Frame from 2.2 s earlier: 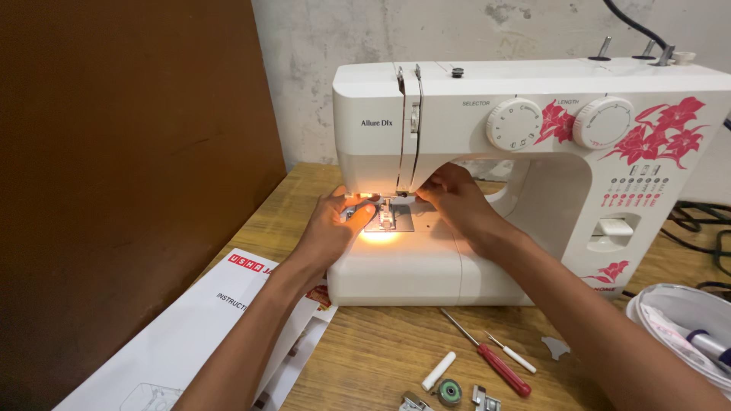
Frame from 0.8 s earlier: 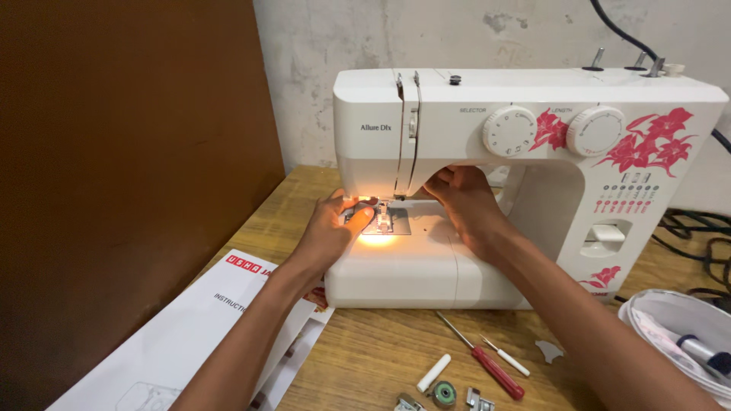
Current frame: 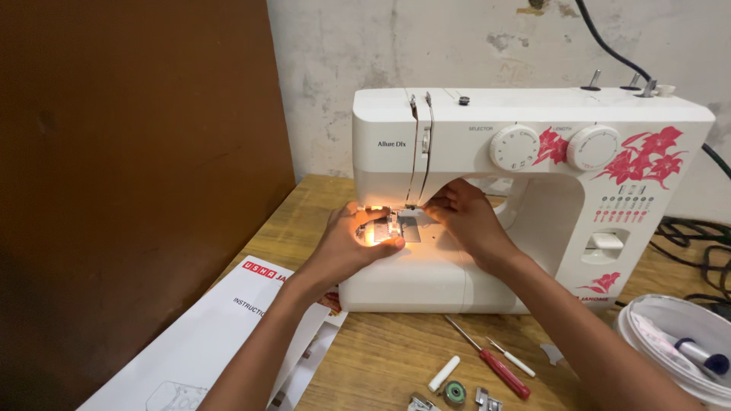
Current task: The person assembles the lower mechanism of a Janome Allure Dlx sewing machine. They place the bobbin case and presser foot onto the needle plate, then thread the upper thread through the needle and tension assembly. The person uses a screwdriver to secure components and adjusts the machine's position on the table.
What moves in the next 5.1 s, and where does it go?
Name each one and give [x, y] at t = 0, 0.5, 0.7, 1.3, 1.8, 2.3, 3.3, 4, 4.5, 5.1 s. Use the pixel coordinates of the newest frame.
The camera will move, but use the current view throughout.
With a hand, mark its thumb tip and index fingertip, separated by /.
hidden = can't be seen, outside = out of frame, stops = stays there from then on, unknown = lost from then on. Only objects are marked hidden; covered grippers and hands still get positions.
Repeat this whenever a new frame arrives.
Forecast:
clear and metal presser foot: [394, 231] [392, 238] [386, 245] [381, 247] [368, 234] [358, 227] stops
wide metal presser foot: [492, 405] [492, 405] [492, 405] [492, 405] [492, 405] [492, 405] [492, 405] [492, 405] [492, 405] [450, 371]
metal foot with white plastic arm: [421, 404] [421, 404] [421, 404] [421, 404] [421, 404] [421, 404] [421, 404] [421, 404] [421, 404] [398, 366]
narrow metal presser foot: [481, 397] [481, 397] [481, 397] [481, 397] [481, 397] [481, 397] [481, 397] [481, 397] [481, 397] [442, 368]
left hand: [403, 246]/[387, 215] [399, 254]/[384, 225] [397, 265]/[382, 233] [386, 271]/[372, 234] [371, 252]/[357, 224] [353, 241]/[346, 217] [353, 230]/[344, 202] [328, 279]/[320, 279] [388, 383]/[389, 332] [396, 385]/[391, 357]
right hand: [430, 210]/[427, 198] [430, 207]/[425, 197] [426, 221]/[432, 213] [413, 238]/[418, 223] [414, 239]/[417, 226] [416, 237]/[416, 225] [422, 234]/[416, 221] [443, 260]/[440, 235] [457, 348]/[463, 334] [453, 403]/[463, 367]

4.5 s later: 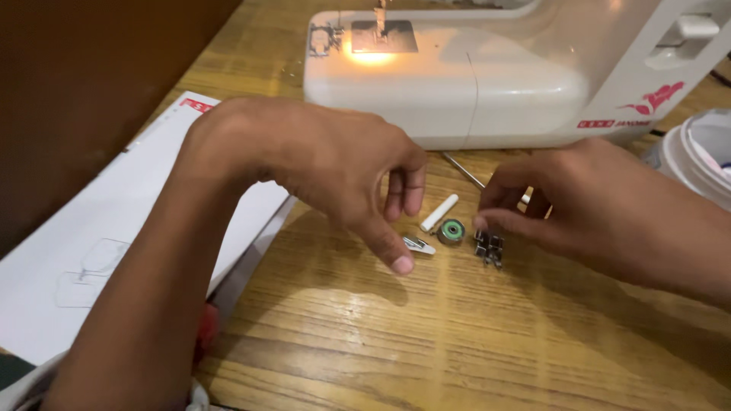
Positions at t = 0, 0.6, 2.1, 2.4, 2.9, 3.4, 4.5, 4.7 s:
wide metal presser foot: [493, 249] [483, 259] [426, 73] [415, 64] [401, 64] [400, 54] [391, 55] [390, 58]
metal foot with white plastic arm: [416, 245] [410, 255] [423, 279] stops
narrow metal presser foot: [481, 241] [471, 256] [496, 291] [496, 291] [496, 291] [496, 291] hidden hidden
left hand: [395, 275]/[390, 211] [400, 273]/[392, 241] [377, 111]/[375, 115] [367, 70]/[356, 78] [348, 59]/[334, 49] [348, 52]/[332, 26] [364, 59]/[362, 14] [365, 62]/[360, 20]
right hand: [478, 228]/[483, 210] [470, 289]/[479, 248] [430, 46]/[419, 47] [423, 50]/[420, 47] [402, 50]/[428, 67] [412, 73]/[405, 49] [396, 77]/[397, 53] [396, 77]/[402, 46]

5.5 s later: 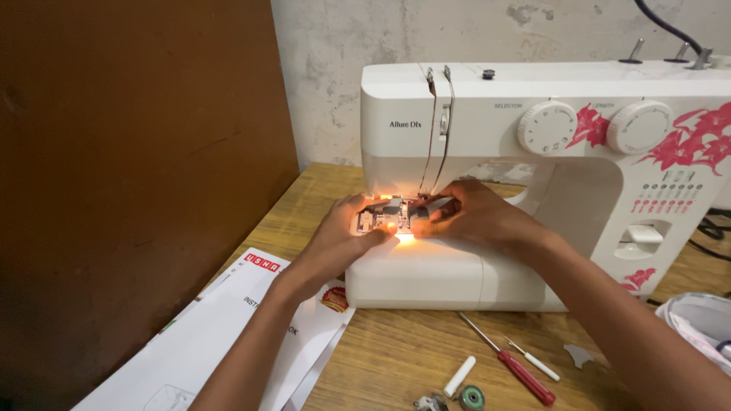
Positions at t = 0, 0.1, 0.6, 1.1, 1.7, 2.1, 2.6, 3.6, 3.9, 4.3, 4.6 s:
left hand: [392, 229]/[378, 200] [392, 235]/[388, 209] [399, 234]/[389, 211] [398, 234]/[393, 216] [395, 234]/[390, 213] [397, 235]/[382, 207] [399, 235]/[393, 213] [368, 205]/[375, 188] [373, 194]/[382, 188] [382, 194]/[385, 203] [393, 195]/[393, 199]
right hand: [412, 232]/[420, 210] [412, 231]/[417, 211] [411, 235]/[414, 217] [413, 233]/[413, 217] [416, 233]/[415, 218] [419, 231]/[415, 214] [417, 232]/[416, 220] [435, 201]/[434, 206] [461, 148]/[446, 152] [445, 168]/[446, 154] [446, 169]/[447, 160]

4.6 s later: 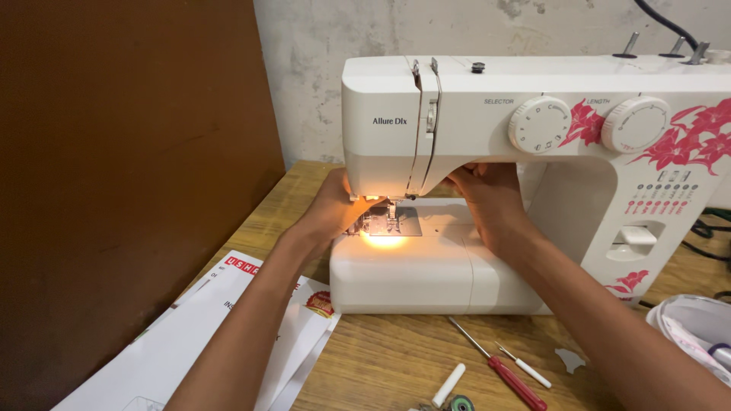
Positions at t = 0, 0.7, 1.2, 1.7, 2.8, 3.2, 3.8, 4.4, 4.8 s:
right hand: [439, 165]/[440, 155] [440, 164]/[442, 158] [437, 169]/[433, 162] [430, 179]/[422, 177] [444, 162]/[442, 158] [429, 186]/[425, 176] [402, 238]/[401, 209] [402, 235]/[404, 213] [425, 193]/[422, 190]

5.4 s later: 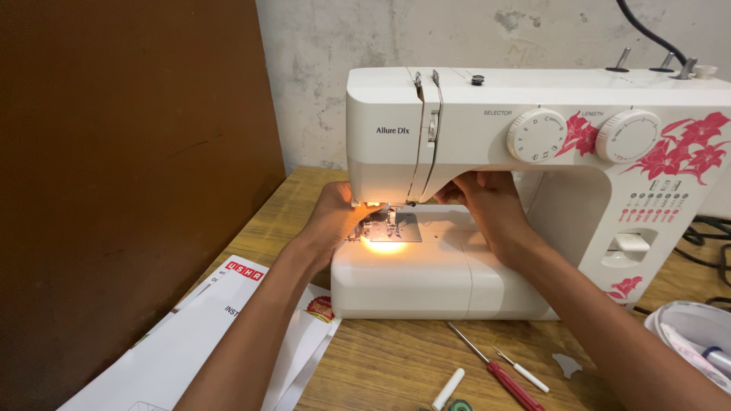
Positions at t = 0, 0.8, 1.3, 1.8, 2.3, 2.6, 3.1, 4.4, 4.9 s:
right hand: [447, 168]/[445, 180] [447, 159]/[438, 176] [445, 166]/[443, 188] [447, 161]/[445, 192] [444, 165]/[448, 187] [440, 168]/[449, 193] [439, 178]/[444, 199] [427, 186]/[434, 206] [429, 185]/[430, 205]

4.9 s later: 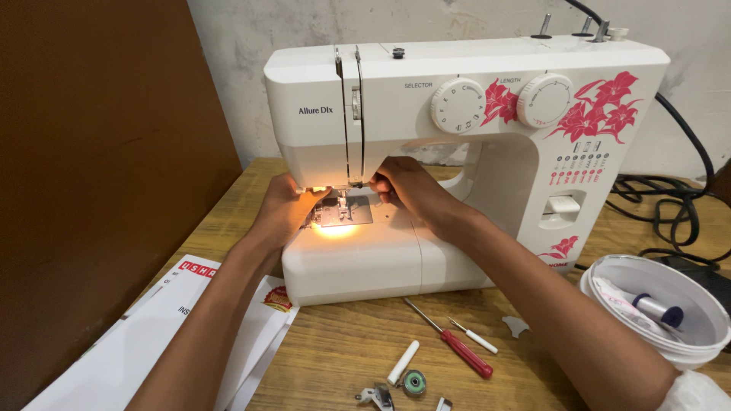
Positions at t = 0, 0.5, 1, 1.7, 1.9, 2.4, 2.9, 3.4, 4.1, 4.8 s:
left hand: [328, 188]/[332, 191] [328, 187]/[332, 191] [329, 191]/[333, 196] [304, 207]/[303, 185] [337, 212]/[318, 193] [348, 228]/[333, 203] [335, 223]/[332, 212] [334, 219]/[325, 200] [328, 227]/[335, 215] [318, 213]/[308, 198]
right hand: [378, 168]/[380, 187] [390, 146]/[403, 166] [404, 145]/[395, 169] [366, 218]/[371, 200] [362, 229]/[364, 203] [364, 227]/[364, 204] [361, 224]/[363, 203] [363, 223]/[362, 203] [375, 217]/[372, 206] [382, 209]/[378, 192]

